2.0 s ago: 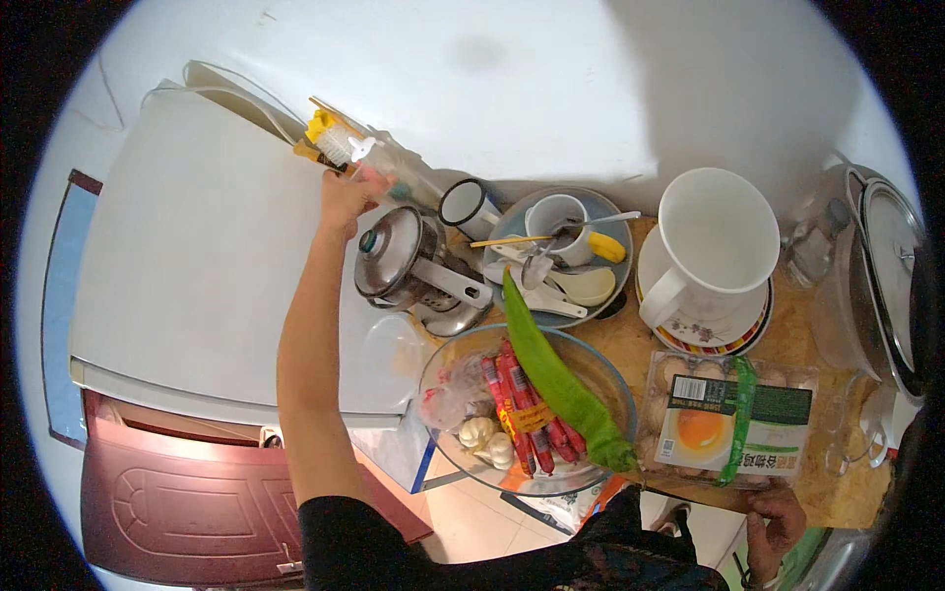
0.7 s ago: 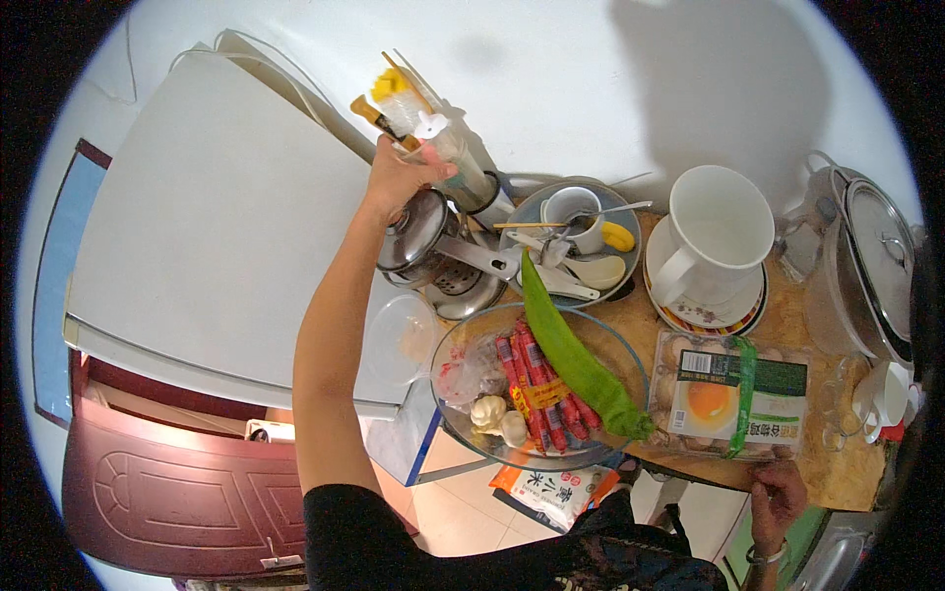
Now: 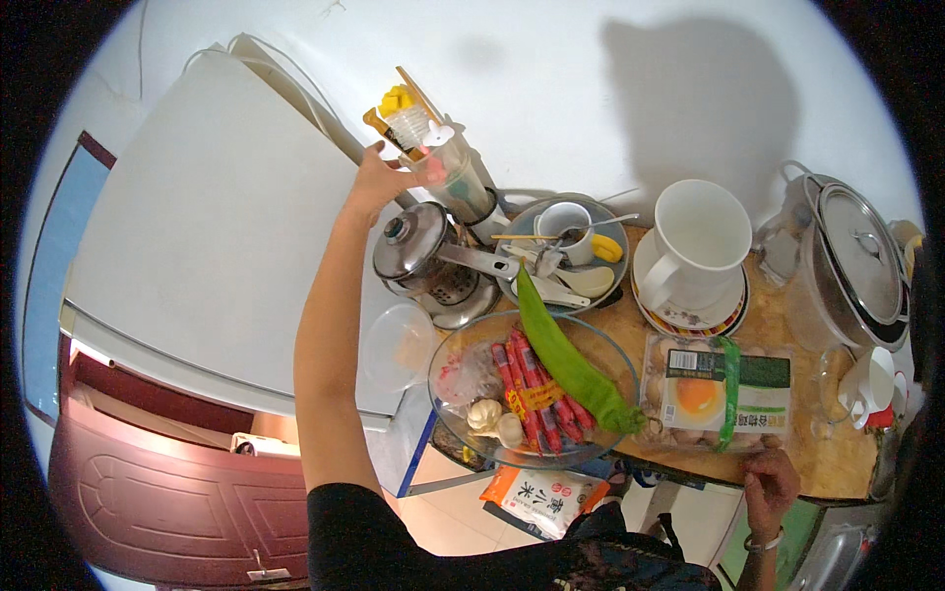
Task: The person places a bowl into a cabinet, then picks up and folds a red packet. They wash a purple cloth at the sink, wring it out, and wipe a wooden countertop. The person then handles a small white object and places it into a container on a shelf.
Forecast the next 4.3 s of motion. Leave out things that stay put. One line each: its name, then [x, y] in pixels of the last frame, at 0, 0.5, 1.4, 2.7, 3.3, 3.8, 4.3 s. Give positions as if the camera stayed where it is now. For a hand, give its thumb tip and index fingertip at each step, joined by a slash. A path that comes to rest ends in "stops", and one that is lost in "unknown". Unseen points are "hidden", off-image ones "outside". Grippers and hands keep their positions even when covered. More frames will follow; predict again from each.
left hand: [437, 173]/[383, 150] [388, 223]/[356, 189] outside/[673, 568] outside outside outside outside
right hand: [750, 475]/[754, 471] [742, 472]/[748, 464] outside outside [431, 563]/[430, 563] outside/[497, 587] outside

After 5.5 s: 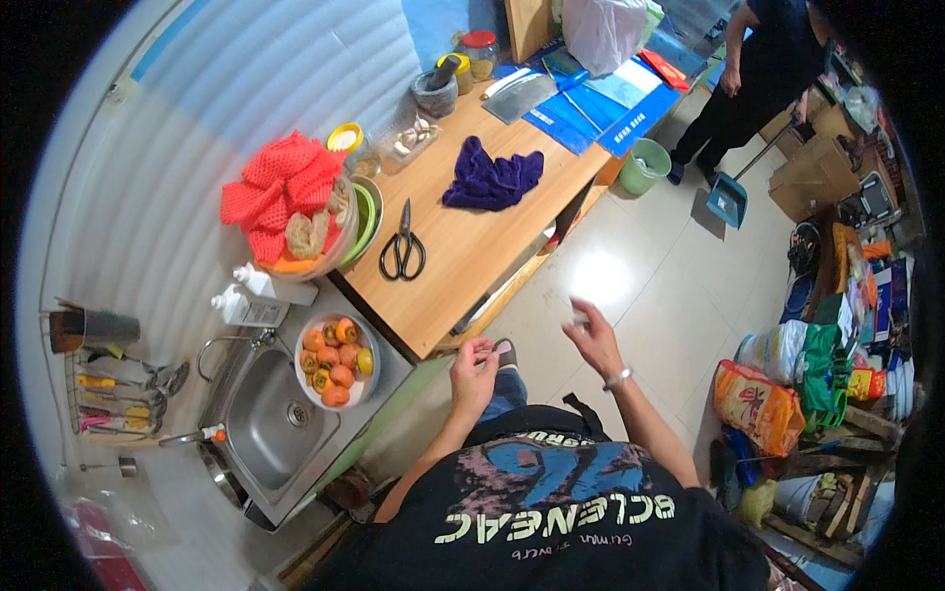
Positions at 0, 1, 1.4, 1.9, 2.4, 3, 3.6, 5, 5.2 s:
purple cloth: [492, 177] [552, 176] [533, 200] [496, 168] [401, 261] [509, 245] [631, 257] [715, 224] [718, 228]
black scissors: [402, 248] [402, 248] [401, 238] [435, 259] [446, 358] [455, 252] [477, 203] hidden hidden
left hand: [494, 354]/[485, 341] [490, 291]/[476, 287] [421, 268]/[388, 257] [461, 282]/[419, 280] [483, 370]/[436, 379] [466, 286]/[433, 263] [481, 229]/[443, 214] [646, 80]/[637, 67] [628, 65]/[620, 57]
right hand: [566, 328]/[574, 301] [549, 205]/[536, 180] [527, 241]/[504, 219] [479, 197]/[460, 170] [399, 307]/[369, 292] [514, 278]/[488, 268] [633, 275]/[626, 248] [724, 218]/[718, 229] [726, 222]/[718, 233]

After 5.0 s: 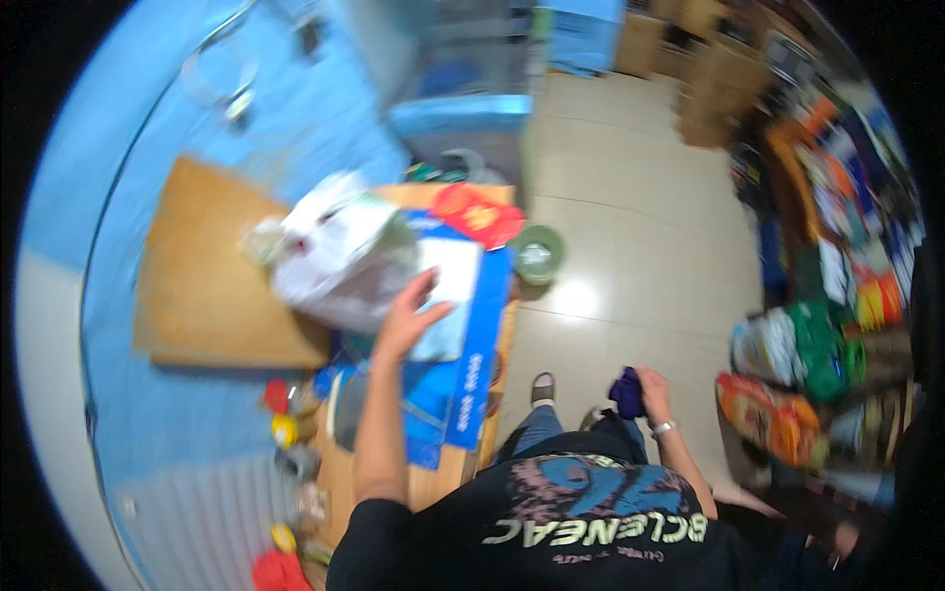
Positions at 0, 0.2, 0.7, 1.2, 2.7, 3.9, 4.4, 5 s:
purple cloth: [628, 393] [634, 385] [685, 340] [721, 303] [797, 237] [787, 203] [770, 157] [804, 154]
left hand: [448, 308]/[433, 271] [421, 281]/[410, 260] [394, 261]/[387, 259] [498, 184]/[482, 176] [698, 145]/[691, 148] [697, 122]/[691, 125] [705, 110]/[700, 114] [707, 107]/[699, 110]
right hand: [639, 367]/[635, 384] [645, 358]/[639, 376] [693, 316]/[685, 334] [731, 299]/[726, 296] [806, 238]/[807, 247] [781, 200]/[788, 201] [764, 158]/[772, 155] [797, 148]/[808, 159]

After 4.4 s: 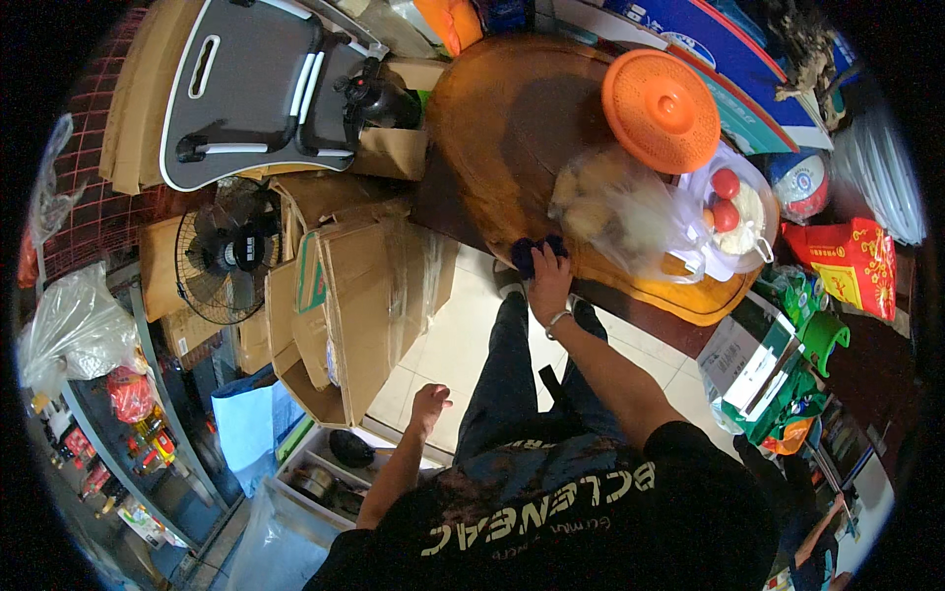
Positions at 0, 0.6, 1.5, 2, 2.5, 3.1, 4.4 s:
purple cloth: [537, 254] [551, 126] [486, 146] [504, 201] [549, 80] [440, 173] [625, 318]
left hand: [445, 391]/[447, 390] [443, 398]/[443, 398] [442, 416]/[447, 416] [466, 369]/[464, 364] [482, 312]/[470, 297] [483, 370]/[473, 361] [468, 361]/[464, 349]
right hand: [539, 281]/[536, 249] [534, 147]/[568, 127] [480, 160]/[462, 130] [503, 226]/[493, 201] [550, 103]/[560, 85] [443, 197]/[429, 180] [604, 314]/[603, 299]

